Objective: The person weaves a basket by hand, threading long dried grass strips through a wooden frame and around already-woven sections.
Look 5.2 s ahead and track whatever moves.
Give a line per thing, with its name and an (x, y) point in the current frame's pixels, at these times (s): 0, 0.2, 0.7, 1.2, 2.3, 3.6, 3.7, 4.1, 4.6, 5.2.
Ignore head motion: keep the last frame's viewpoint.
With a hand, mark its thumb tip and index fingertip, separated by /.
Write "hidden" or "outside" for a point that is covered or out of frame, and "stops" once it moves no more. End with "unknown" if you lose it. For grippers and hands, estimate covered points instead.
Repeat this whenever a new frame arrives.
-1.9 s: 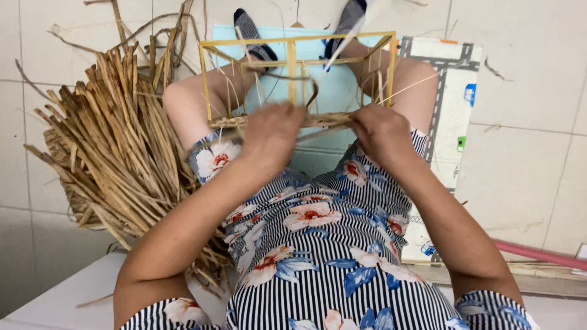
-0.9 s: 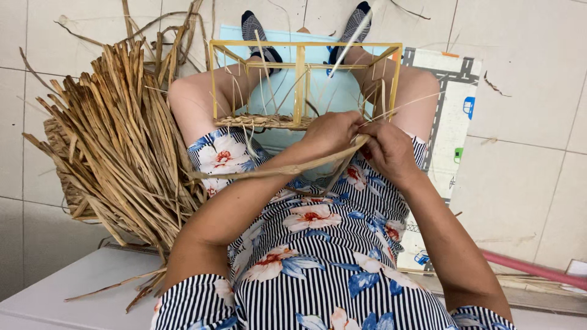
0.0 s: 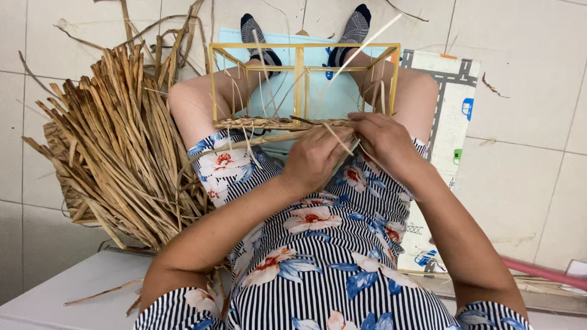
yellow basket frame with woven edge: (302, 86) (305, 84) (309, 85) (308, 88) (309, 90) (309, 84) (311, 84) stops
dried grass weaving strip: (271, 139) (272, 143) (278, 175) (261, 163) (258, 165) (299, 181) (300, 181) (272, 202) (310, 180) (309, 180)
left hand: (346, 146)/(348, 131) (338, 136)/(340, 125) (300, 170)/(304, 161) (325, 171)/(327, 157) (329, 132)/(330, 133) (357, 135)/(359, 129) (353, 141)/(360, 129) (344, 173)/(356, 164) (323, 136)/(324, 127) (347, 134)/(352, 116)
right hand: (356, 137)/(352, 126) (356, 134)/(353, 127) (361, 123)/(361, 120) (362, 121)/(361, 118) (360, 123)/(359, 119) (360, 144)/(360, 138) (358, 144)/(361, 141) (349, 124)/(359, 126) (355, 123)/(353, 119) (356, 120)/(353, 117)

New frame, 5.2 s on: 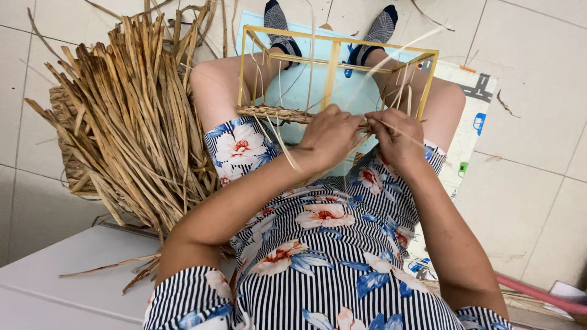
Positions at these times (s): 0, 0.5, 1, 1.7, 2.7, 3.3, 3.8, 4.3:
dried grass weaving strip: (316, 174) (302, 177) (309, 177) (306, 180) stops
left hand: (362, 133)/(368, 115) (297, 174)/(295, 159) (319, 212)/(327, 202) (351, 95)/(347, 96) (119, 148)/(118, 148) (134, 138)/(126, 132) (131, 130)/(132, 125) (39, 112)/(36, 102)
right hand: (371, 119)/(369, 116) (372, 118)/(369, 115) (373, 115)/(370, 112) (370, 118)/(367, 116) (411, 119)/(412, 122) (379, 159)/(380, 161) (367, 163)/(368, 165) (367, 166)/(366, 168)

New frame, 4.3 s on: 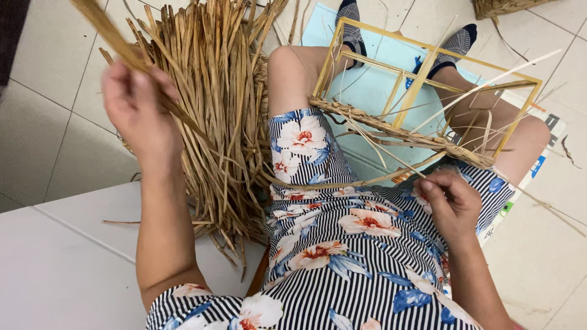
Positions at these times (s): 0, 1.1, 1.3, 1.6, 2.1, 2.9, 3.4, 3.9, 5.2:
yellow basket frame with woven edge: (417, 90) (417, 90) (417, 90) (417, 90) (417, 90) (408, 95) (401, 102) (407, 101) (414, 98)
long dried grass strip: (170, 105) (353, 182) (338, 220) (334, 266) (304, 152) (318, 133) (320, 139) (314, 135) (307, 159)
left hand: (141, 73)/(141, 64) (385, 207)/(392, 156) (365, 241)/(376, 224) (343, 268)/(373, 266) (393, 159)/(398, 155) (419, 146)/(421, 142) (396, 163)/(413, 143) (393, 137)/(395, 137) (394, 144)/(403, 131)
right hand: (425, 182)/(423, 184) (445, 201)/(449, 199) (448, 228)/(451, 225) (457, 279)/(452, 276) (424, 175)/(428, 168) (435, 149)/(437, 146) (434, 137)/(430, 140) (414, 147)/(425, 140) (412, 153)/(409, 143)

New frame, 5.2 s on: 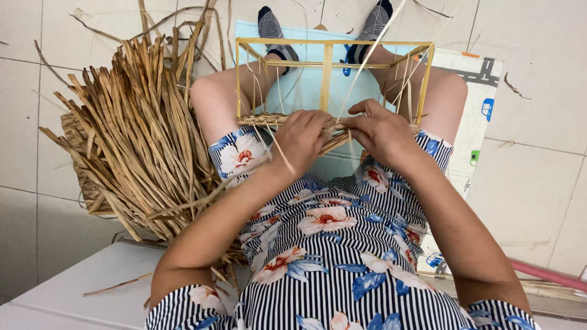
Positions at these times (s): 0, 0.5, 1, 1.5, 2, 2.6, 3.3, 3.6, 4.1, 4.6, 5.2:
long dried grass strip: (252, 171) (257, 176) (257, 175) (260, 180) (261, 182) (263, 184) (251, 147) (261, 150) (267, 169) (275, 180) (265, 179)
dried grass weaving strip: hidden (266, 140) (263, 140) (264, 142) (262, 142) (263, 140) (246, 145) (256, 148) (262, 169) (265, 167) (236, 152)
left hand: (328, 132)/(332, 117) (329, 153)/(331, 134) (334, 146)/(337, 131) (336, 151)/(335, 136) (343, 154)/(334, 143) (340, 158)/(331, 141) (307, 139)/(303, 116) (312, 163)/(321, 145) (337, 133)/(342, 106) (327, 176)/(338, 166) (318, 134)/(313, 122)
right hand: (351, 134)/(345, 126) (352, 114)/(352, 111) (353, 113)/(352, 112) (352, 115)/(351, 114) (351, 114)/(351, 113) (352, 114)/(352, 113) (337, 131)/(342, 124) (342, 128)/(343, 121) (346, 132)/(345, 123) (341, 125)/(349, 112) (335, 134)/(331, 127)

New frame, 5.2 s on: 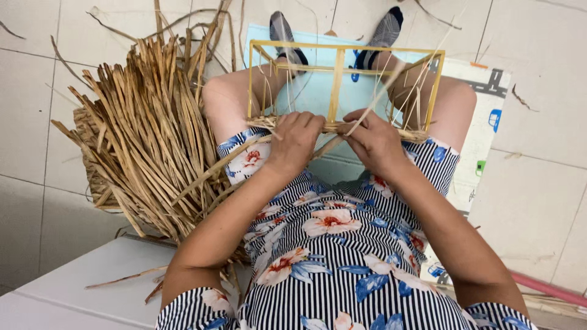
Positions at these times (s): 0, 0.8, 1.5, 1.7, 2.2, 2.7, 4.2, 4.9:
yellow basket frame with woven edge: (339, 89) (340, 87) (338, 88) (337, 87) (342, 90) (344, 84) (361, 86) (342, 87)
long dried grass strip: (271, 177) (270, 171) (294, 169) (290, 165) (278, 155) (265, 144) (307, 147) (311, 137)
dried grass weaving strip: (243, 148) (247, 136) (246, 143) (247, 139) (249, 144) (256, 146) hidden (378, 55)
left hand: (325, 134)/(321, 122) (312, 154)/(298, 134) (332, 151)/(326, 145) (315, 125)/(317, 120) (319, 149)/(321, 128) (245, 140)/(248, 137) (354, 103)/(354, 91) (340, 98)/(345, 84)
right hand: (341, 135)/(338, 128) (349, 115)/(350, 117) (348, 114)/(348, 116) (347, 115)/(350, 118) (334, 130)/(334, 121) (338, 122)/(345, 118) (358, 109)/(363, 109) (347, 111)/(345, 109)

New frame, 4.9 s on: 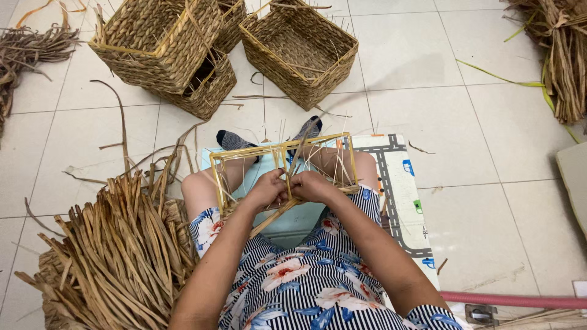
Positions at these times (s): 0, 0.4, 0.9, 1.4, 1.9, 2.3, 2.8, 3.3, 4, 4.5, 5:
yellow basket frame with woven edge: (284, 174) (285, 173) (292, 171) (286, 172) (284, 170) (284, 170) (286, 161) stops
long dried grass strip: (271, 220) (269, 218) (273, 219) (255, 233) (231, 252) (212, 264) (227, 248) (222, 240) (215, 229) (226, 231) (193, 272)
dried grass weaving strip: (301, 147) (338, 120) (345, 122) (363, 132) (307, 169) (257, 202) (186, 248) (192, 236) (212, 232) (223, 235) (189, 274)
left hand: (286, 183)/(288, 172) (263, 162)/(246, 153) (286, 180)/(278, 171) (279, 194)/(280, 188) (279, 219)/(278, 208) (273, 212)/(270, 212) (257, 213)/(258, 212) (247, 207)/(248, 203) (259, 221)/(260, 207) (282, 197)/(274, 194) (272, 201)/(271, 195)
right hand: (292, 190)/(291, 190) (292, 189)/(289, 188) (299, 191)/(293, 188) (296, 188)/(299, 185) (260, 230)/(259, 225) (265, 291)/(257, 277) (309, 177)/(306, 175) (294, 186)/(291, 184) (284, 192)/(287, 187) (288, 192)/(290, 187) (290, 203)/(284, 195)

